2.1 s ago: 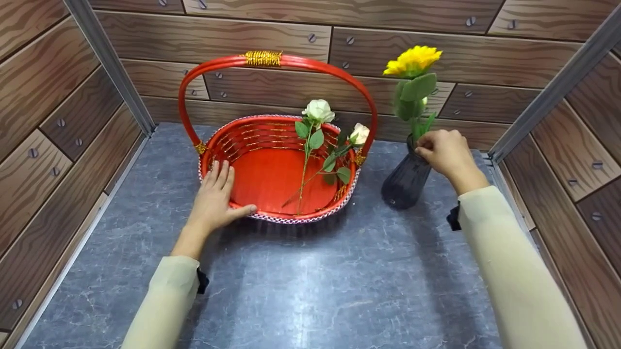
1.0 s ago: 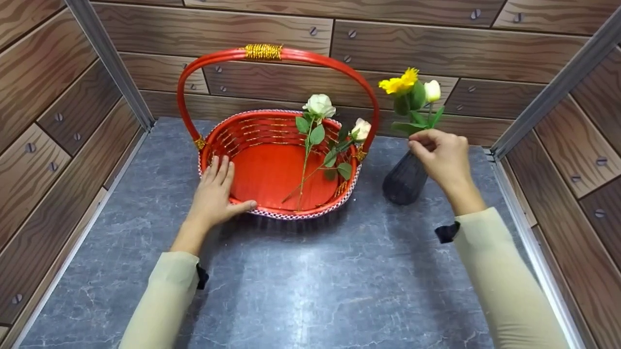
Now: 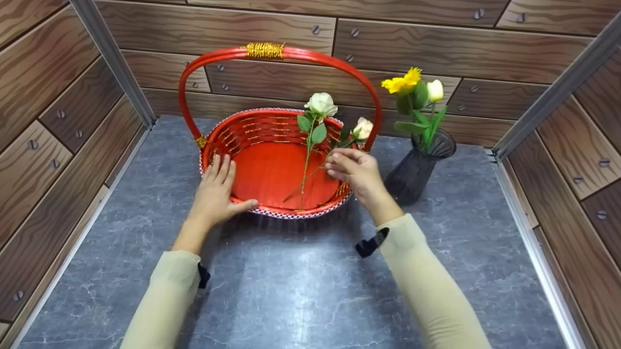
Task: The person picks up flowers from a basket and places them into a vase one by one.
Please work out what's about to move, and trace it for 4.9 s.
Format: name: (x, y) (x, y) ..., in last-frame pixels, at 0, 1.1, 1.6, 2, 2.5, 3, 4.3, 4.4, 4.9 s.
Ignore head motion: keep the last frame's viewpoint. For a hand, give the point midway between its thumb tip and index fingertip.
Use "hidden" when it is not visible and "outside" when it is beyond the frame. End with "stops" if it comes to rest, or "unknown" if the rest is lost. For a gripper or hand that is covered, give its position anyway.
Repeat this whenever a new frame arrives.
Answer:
right hand: (342, 159) (326, 161) (328, 161) (327, 160) (326, 161) (325, 161) (321, 165) stops

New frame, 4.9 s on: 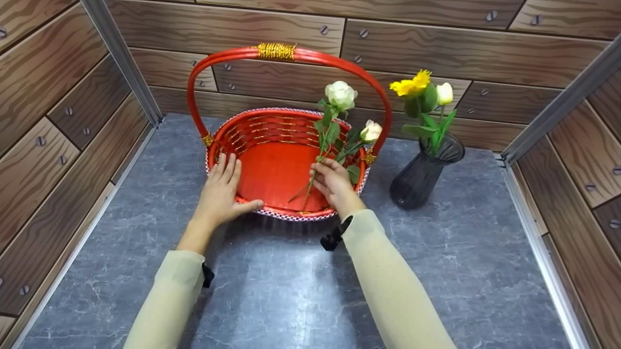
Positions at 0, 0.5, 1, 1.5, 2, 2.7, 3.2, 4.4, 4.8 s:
open white rose: (327, 138) (330, 143) (328, 146) (330, 147) (334, 148) (337, 152) (343, 158) (368, 166) (385, 165)
right hand: (326, 167) (326, 165) (327, 165) (331, 167) (336, 170) (340, 181) (346, 194) (365, 208) (377, 205)

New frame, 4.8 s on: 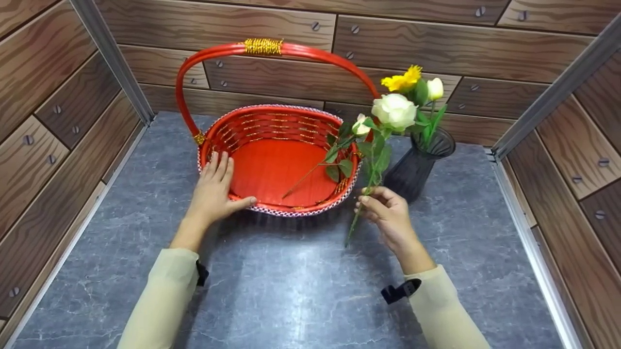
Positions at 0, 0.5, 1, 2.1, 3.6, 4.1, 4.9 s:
open white rose: (377, 160) (407, 149) (439, 136) (504, 102) (534, 96) (538, 97) (516, 97)
right hand: (370, 200) (391, 190) (417, 174) (468, 130) (491, 120) (495, 121) (472, 129)

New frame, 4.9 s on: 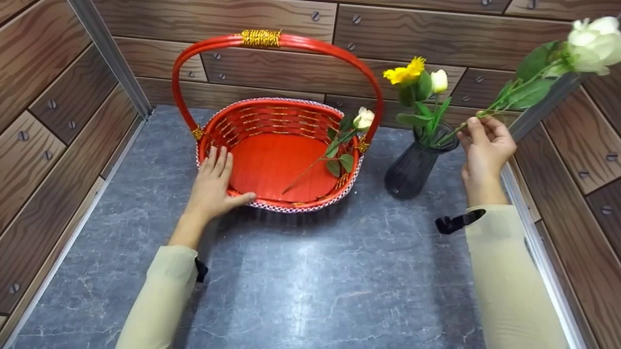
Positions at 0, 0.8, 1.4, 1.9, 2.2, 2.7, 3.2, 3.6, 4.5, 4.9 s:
open white rose: (524, 89) (486, 86) (448, 94) (433, 99) (425, 113) (435, 127) stops
right hand: (476, 122) (456, 132) (445, 136) (440, 139) (441, 137) (449, 141) (419, 161) (387, 164) (340, 164) (333, 167)

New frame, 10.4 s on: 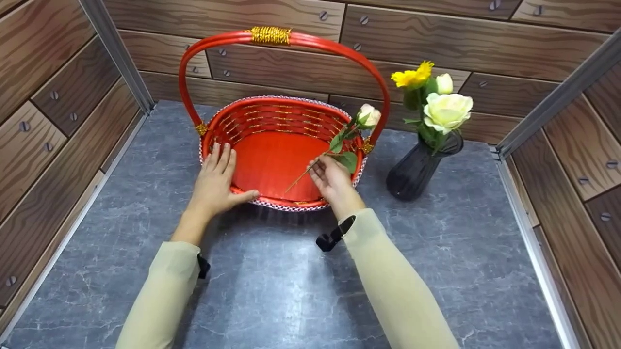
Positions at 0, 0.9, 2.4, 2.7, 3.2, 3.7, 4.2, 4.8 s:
pale peach rosebud: (341, 142) (336, 144) (343, 157) (349, 163) (362, 169) (380, 167) (409, 168) (453, 154)
right hand: (328, 162) (326, 166) (330, 189) (337, 193) (349, 200) (366, 197) (385, 197) (423, 185)

